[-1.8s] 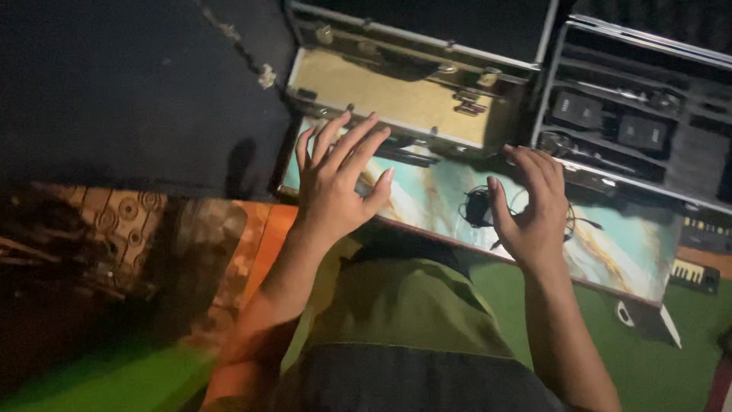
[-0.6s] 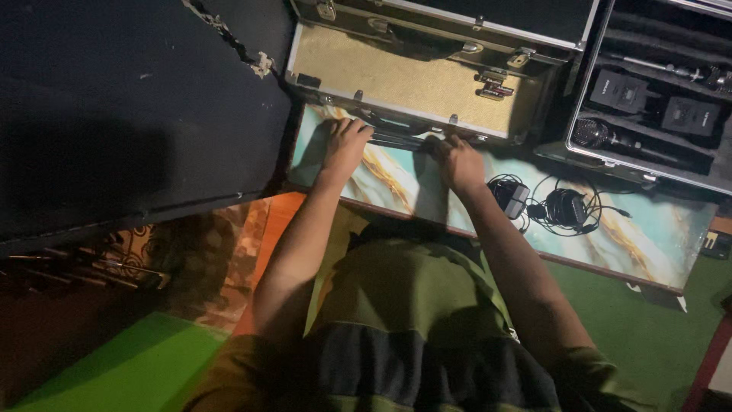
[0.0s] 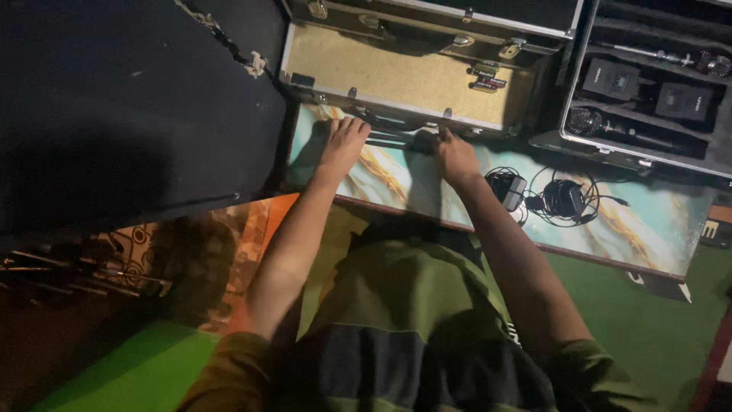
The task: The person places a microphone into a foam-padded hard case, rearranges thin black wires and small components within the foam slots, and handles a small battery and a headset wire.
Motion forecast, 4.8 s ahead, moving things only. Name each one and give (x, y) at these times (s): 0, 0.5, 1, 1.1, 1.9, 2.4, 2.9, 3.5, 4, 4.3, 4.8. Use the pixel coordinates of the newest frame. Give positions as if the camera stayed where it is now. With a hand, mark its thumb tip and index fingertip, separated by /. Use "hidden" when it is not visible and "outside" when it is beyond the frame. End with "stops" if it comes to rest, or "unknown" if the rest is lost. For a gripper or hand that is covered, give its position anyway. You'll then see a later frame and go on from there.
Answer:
thin black antenna rod: (395, 134) (418, 137) (453, 160) (464, 162) (627, 165) outside outside (700, 35) (672, 37) (666, 42) (673, 40)
left hand: (362, 135)/(367, 128) (365, 142)/(361, 129) (384, 155)/(383, 136) (393, 156)/(392, 138) (550, 151)/(561, 132) (688, 146)/(701, 127) (690, 89)/(701, 71) (659, 15)/(661, 4) (633, 20)/(633, 10) (631, 16)/(628, 11) (622, 28)/(614, 24)
right hand: (437, 143)/(439, 141) (477, 150)/(476, 135) (544, 184)/(551, 168) (556, 194)/(563, 175) (720, 205)/outside outside outside outside outside outside outside

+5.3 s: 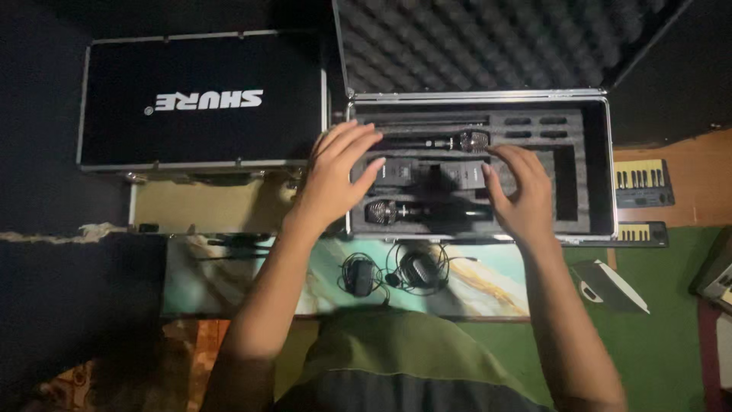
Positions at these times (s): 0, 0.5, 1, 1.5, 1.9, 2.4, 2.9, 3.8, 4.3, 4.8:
thin black antenna rod: (234, 257) (234, 257) (234, 257) (234, 257) (253, 269) (274, 256) (255, 278) (248, 333) (383, 301) (473, 262)
left hand: (379, 165)/(377, 136) (293, 310)/(284, 268) (117, 397)/(92, 363) (98, 373)/(81, 357) (214, 291)/(212, 281) (235, 272)/(241, 261) (204, 299)/(201, 290) (150, 363)/(146, 358) (298, 310)/(296, 303) (397, 267)/(394, 258)
right hand: (488, 169)/(492, 150) (408, 295)/(412, 273) (246, 342)/(246, 320) (209, 334)/(207, 318) (275, 286)/(271, 276) (297, 273)/(285, 260) (277, 290)/(275, 280) (308, 352)/(300, 345) (456, 330)/(455, 315) (556, 291)/(560, 267)

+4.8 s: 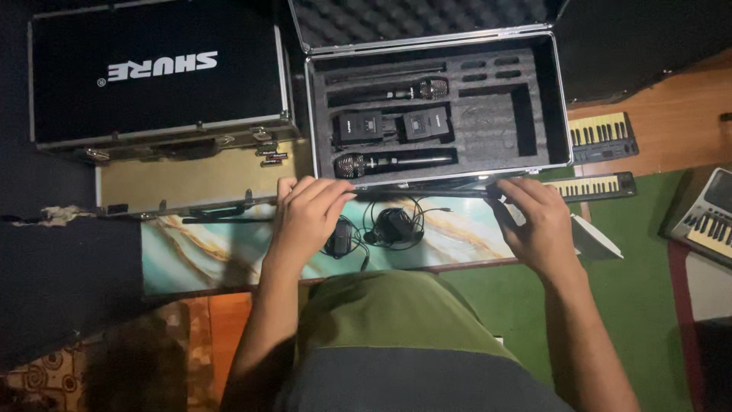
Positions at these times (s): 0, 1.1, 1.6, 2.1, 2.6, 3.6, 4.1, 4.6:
thin black antenna rod: (423, 192) (392, 79) (390, 74) (386, 76) (374, 78) hidden hidden hidden
left hand: (351, 198)/(347, 189) (343, 88)/(343, 87) (342, 86)/(340, 89) (340, 89)/(337, 89) (297, 157)/(290, 126) (78, 350)/(44, 329) (149, 280)/(139, 270) (193, 240)/(193, 229)
right hand: (499, 209)/(499, 184) (451, 88)/(446, 71) (453, 87)/(447, 67) (449, 97)/(441, 73) (434, 141)/(435, 121) (219, 286)/(211, 265) (228, 255)/(228, 246) (271, 240)/(260, 226)

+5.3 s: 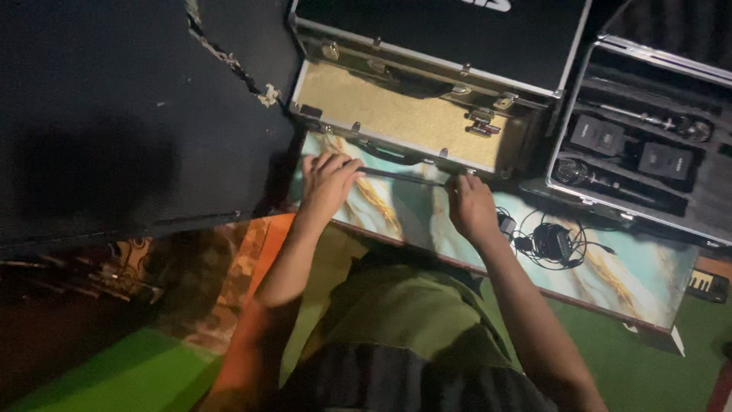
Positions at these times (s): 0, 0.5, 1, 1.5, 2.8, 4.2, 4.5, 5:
thin black antenna rod: (396, 176) (432, 217) (531, 240) (716, 273) (653, 104) (660, 98) stops
left hand: (362, 176)/(361, 165) (391, 213)/(392, 198) (486, 233)/(493, 216) (660, 251)/(685, 236) (609, 91)/(608, 88) (668, 108)/(690, 75) outside outside
right hand: (449, 190)/(452, 185) (532, 250)/(535, 239) (638, 289)/(636, 272) outside (723, 130)/(723, 115) outside outside outside

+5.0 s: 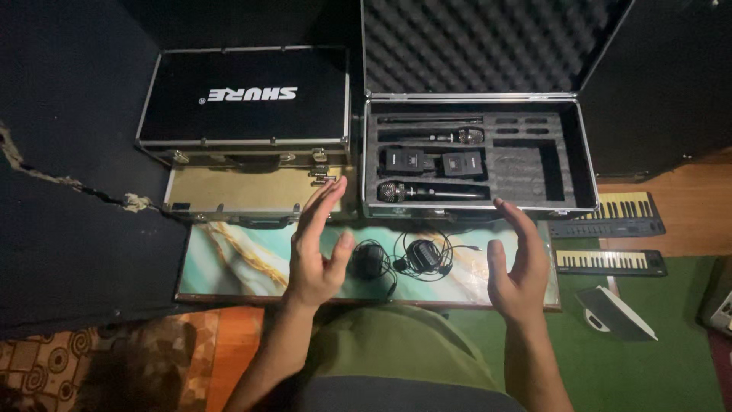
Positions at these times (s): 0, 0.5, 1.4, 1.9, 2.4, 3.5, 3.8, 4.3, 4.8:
small red and black battery: (321, 183) (321, 183) (321, 183) (321, 183) (321, 183) (330, 183) (322, 180) (305, 215) (326, 243)
left hand: (349, 231)/(340, 188) (318, 229)/(309, 186) (246, 238)/(230, 201) (301, 217)/(295, 183) (271, 209)/(264, 187) (307, 179)/(305, 180) (290, 179)/(290, 175) (252, 222)/(256, 211) (277, 248)/(283, 234)
right hand: (493, 243)/(507, 207) (457, 240)/(468, 201) (366, 231)/(367, 195) (404, 233)/(413, 198) (353, 213)/(353, 184) (323, 189)/(324, 182) (310, 177)/(316, 176) (278, 218)/(285, 211) (305, 257)/(309, 241)

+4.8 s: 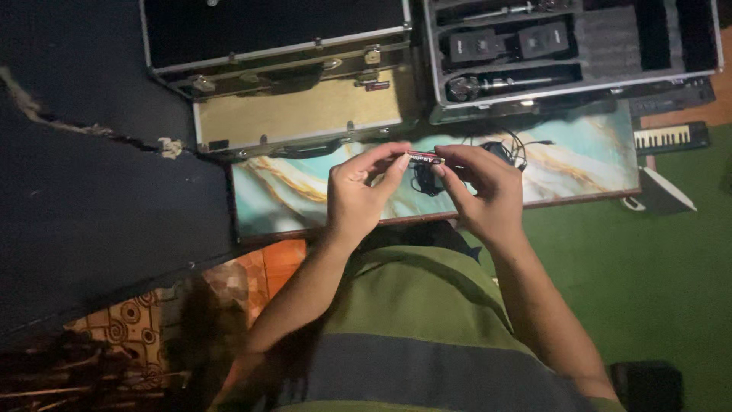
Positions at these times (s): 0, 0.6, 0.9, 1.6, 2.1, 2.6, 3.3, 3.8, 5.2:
small red and black battery: (424, 158) (652, 182) outside outside (726, 94) (720, 55) outside outside (615, 6)
left hand: (404, 163)/(406, 145) (630, 186)/(634, 169) (720, 199)/(728, 181) (731, 156)/outside (704, 104)/(708, 89) (703, 68)/(699, 55) outside outside (609, 23)/(603, 12)
right hand: (439, 169)/(442, 151) (657, 195)/(664, 177) outside outside (730, 110)/outside (725, 69)/(728, 52) outside outside (612, 27)/(620, 10)

